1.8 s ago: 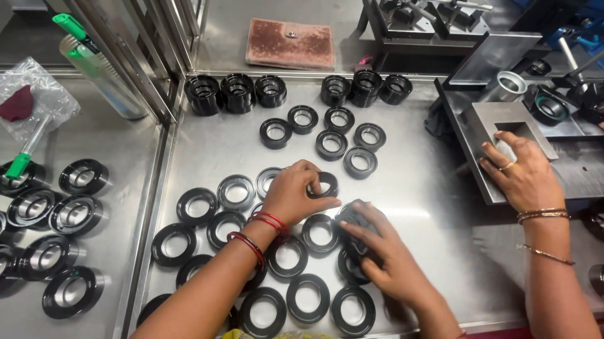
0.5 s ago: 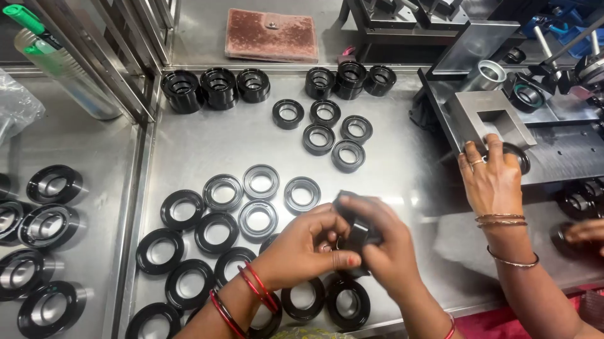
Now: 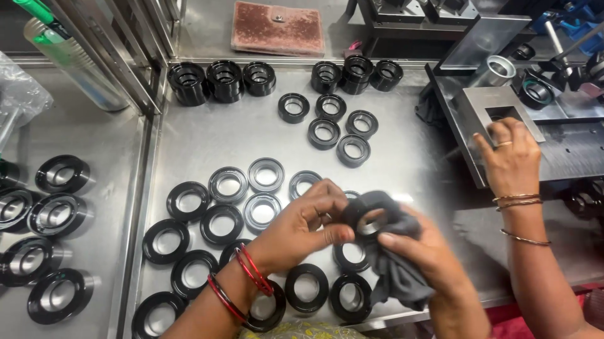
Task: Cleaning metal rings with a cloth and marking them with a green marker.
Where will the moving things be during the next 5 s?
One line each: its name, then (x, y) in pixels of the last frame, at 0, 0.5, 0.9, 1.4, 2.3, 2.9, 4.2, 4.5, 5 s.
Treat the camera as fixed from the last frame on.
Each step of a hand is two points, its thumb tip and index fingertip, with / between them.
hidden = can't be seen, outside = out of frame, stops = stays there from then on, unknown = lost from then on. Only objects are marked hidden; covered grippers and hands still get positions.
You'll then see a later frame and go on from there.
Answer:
dark grey cloth: (398, 266) (372, 232) (380, 223) (368, 191) (407, 268) (383, 281) (401, 219) (389, 196) (378, 218)
black metal ring: (370, 214) (340, 156) (260, 144) (269, 143) stops
black metal ring: (324, 133) (324, 133) (324, 133) (360, 199) (377, 214) (353, 212) (304, 157) stops
black metal ring: (353, 150) (353, 150) (353, 150) (353, 150) (353, 150) (353, 150) (356, 153) (383, 203) (381, 222)
left hand: (355, 243)/(354, 229) (345, 158)/(341, 142) (292, 152)/(296, 137) (362, 229)/(354, 217) (350, 228)/(362, 214) (363, 230)/(359, 184) (354, 172)/(352, 160) (379, 231)/(367, 218) (378, 261)/(368, 241)
right hand: (382, 238)/(368, 217) (355, 227)/(360, 198) (367, 229)/(377, 195) (359, 209)/(352, 187) (391, 247)/(389, 217) (380, 226)/(371, 200) (394, 226)/(401, 190) (385, 214)/(382, 184) (380, 235)/(365, 210)

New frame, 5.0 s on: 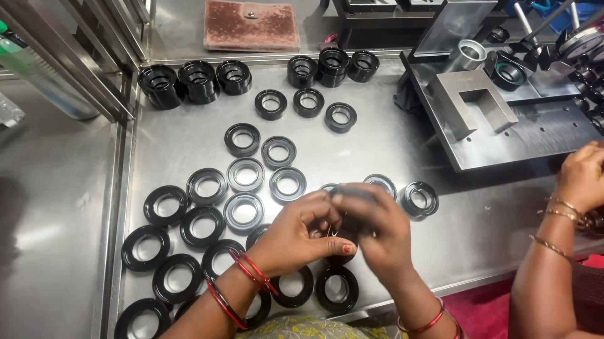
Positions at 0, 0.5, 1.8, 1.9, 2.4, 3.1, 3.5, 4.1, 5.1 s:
dark grey cloth: (351, 209) (381, 261) (368, 237) (375, 241) (403, 246) (384, 238) (399, 286) (378, 214) (341, 128)
black metal ring: (345, 213) (347, 207) (221, 132) (206, 135) (204, 153) stops
black metal ring: (378, 188) (378, 188) (378, 188) (378, 188) (382, 196) (376, 235) (376, 227) (345, 172) (301, 65)
left hand: (352, 252)/(342, 232) (315, 217)/(337, 194) (246, 135)/(212, 115) (232, 137)/(203, 122) (375, 221)/(376, 205) (380, 273)/(371, 251) (362, 252)/(360, 240) (322, 172)/(332, 152) (278, 113)/(274, 104)
right hand: (355, 226)/(336, 202) (367, 242)/(372, 219) (365, 243)/(367, 214) (371, 247)/(374, 218) (399, 249)/(403, 220) (381, 245)/(370, 211) (389, 248)/(377, 227) (360, 198)/(355, 180) (319, 116)/(324, 97)

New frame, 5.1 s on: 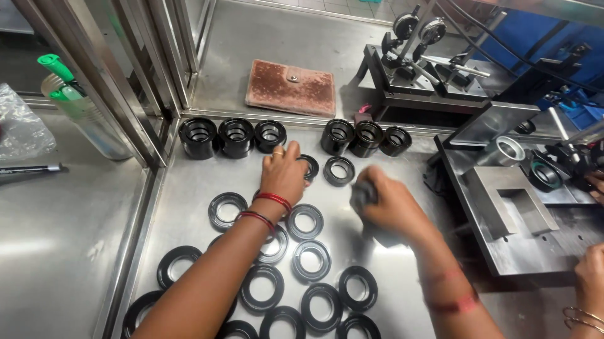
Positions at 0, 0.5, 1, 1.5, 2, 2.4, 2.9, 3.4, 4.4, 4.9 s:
dark grey cloth: (376, 218) (380, 298) outside outside outside outside (399, 307) (425, 299) outside outside
black metal ring: (304, 168) (367, 289) (379, 335) (396, 330) (375, 304) (352, 307) (376, 255) (342, 259) stops
black metal ring: (339, 170) (339, 170) (339, 170) (339, 170) (339, 170) (339, 170) (338, 176) (334, 220) (371, 307) (368, 305)
left hand: (309, 185)/(305, 175) (370, 336)/(355, 316) outside outside/(391, 318) (352, 313)/(372, 289) (345, 306)/(359, 283) (330, 216)/(347, 196) (352, 237)/(348, 231) outside outside
right hand: (354, 202)/(361, 183) (368, 296)/(356, 268) outside/(366, 304) outside outside/(390, 316) outside/(360, 327) (396, 284)/(381, 264) (406, 291)/(415, 259) (372, 326)/(367, 288) (365, 322)/(360, 285)

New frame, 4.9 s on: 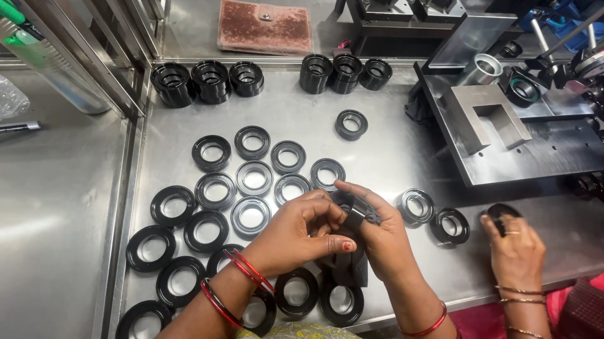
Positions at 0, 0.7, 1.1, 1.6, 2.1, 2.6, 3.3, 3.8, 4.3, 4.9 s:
dark grey cloth: (353, 240) (357, 241) (379, 253) (359, 274) (349, 244) (370, 258) stops
green paint marker: (17, 127) (17, 127) (17, 127) (17, 127) (17, 127) (17, 127) (17, 127) outside (67, 54) (435, 220)
green marker cap: hidden hidden hidden hidden outside outside outside outside (43, 14) (424, 203)
black metal ring: (351, 212) (353, 207) (371, 219) (361, 222) (246, 200) (182, 175) (142, 175) (141, 166) (140, 160) (257, 170)
left hand: (352, 248)/(346, 229) (347, 250)/(340, 236) (349, 263)/(350, 239) (348, 259)/(349, 237) (265, 220)/(265, 202) (215, 185)/(210, 176) (189, 179)/(191, 176) outside (187, 157)/(185, 151) (278, 195)/(272, 184)
right hand: (343, 212)/(338, 185) (354, 219)/(346, 187) (355, 219)/(340, 208) (356, 225)/(338, 218) (353, 216)/(351, 203) (395, 233)/(402, 195) (173, 126)/(141, 115) outside (89, 91)/(72, 67) (428, 217)/(426, 206)

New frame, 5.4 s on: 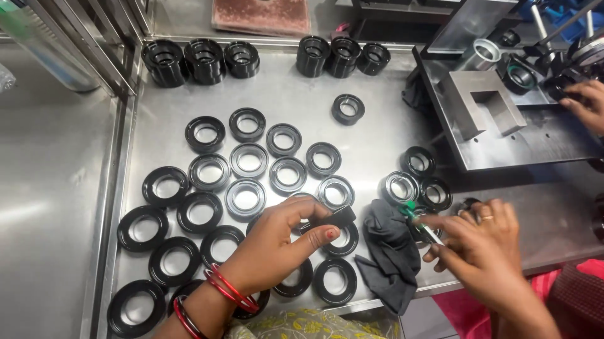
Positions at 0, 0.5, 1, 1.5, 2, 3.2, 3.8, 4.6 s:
green paint marker: (429, 234) (487, 220) (427, 228) (473, 219) (475, 223) (424, 244) (414, 240) (391, 234)
black metal ring: (332, 220) (339, 231) (341, 240) (350, 242) (357, 247) (364, 254) (358, 257) (356, 258)
left hand: (336, 232)/(327, 226) (350, 251)/(338, 235) (361, 264)/(346, 248) (349, 271)/(347, 258) (351, 277)/(351, 261) (353, 280)/(351, 262) (352, 288)/(348, 269) (343, 248)/(355, 260)
right hand: (435, 243)/(427, 213) (465, 238)/(446, 221) (385, 243)/(378, 230) (434, 231)/(420, 216) (424, 219)/(416, 196) (380, 262)/(395, 226) (376, 264)/(385, 221) (373, 252)/(370, 215)

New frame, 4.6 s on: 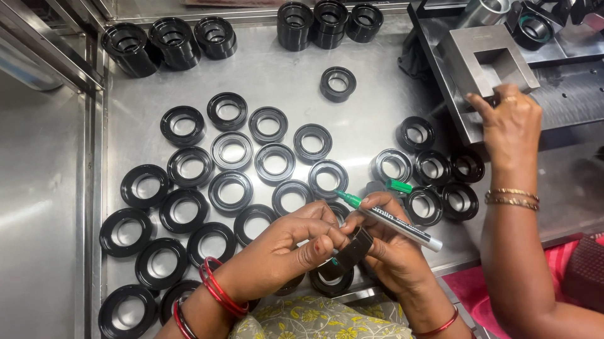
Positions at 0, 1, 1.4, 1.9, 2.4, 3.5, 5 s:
green paint marker: (390, 220) (411, 224) (416, 215) (457, 213) (455, 204) (432, 210) (399, 222)
left hand: (331, 247)/(349, 254) (344, 284)/(343, 263) (343, 290)/(347, 264) (342, 281)/(340, 257) (347, 287)/(344, 266) (339, 290)/(347, 266) (324, 255)/(347, 262)
right hand: (369, 243)/(366, 203) (370, 259)/(379, 208) (383, 246)/(387, 199) (426, 228)/(423, 194) (444, 229)/(405, 221) (413, 221)/(402, 187) (375, 244)/(377, 207)

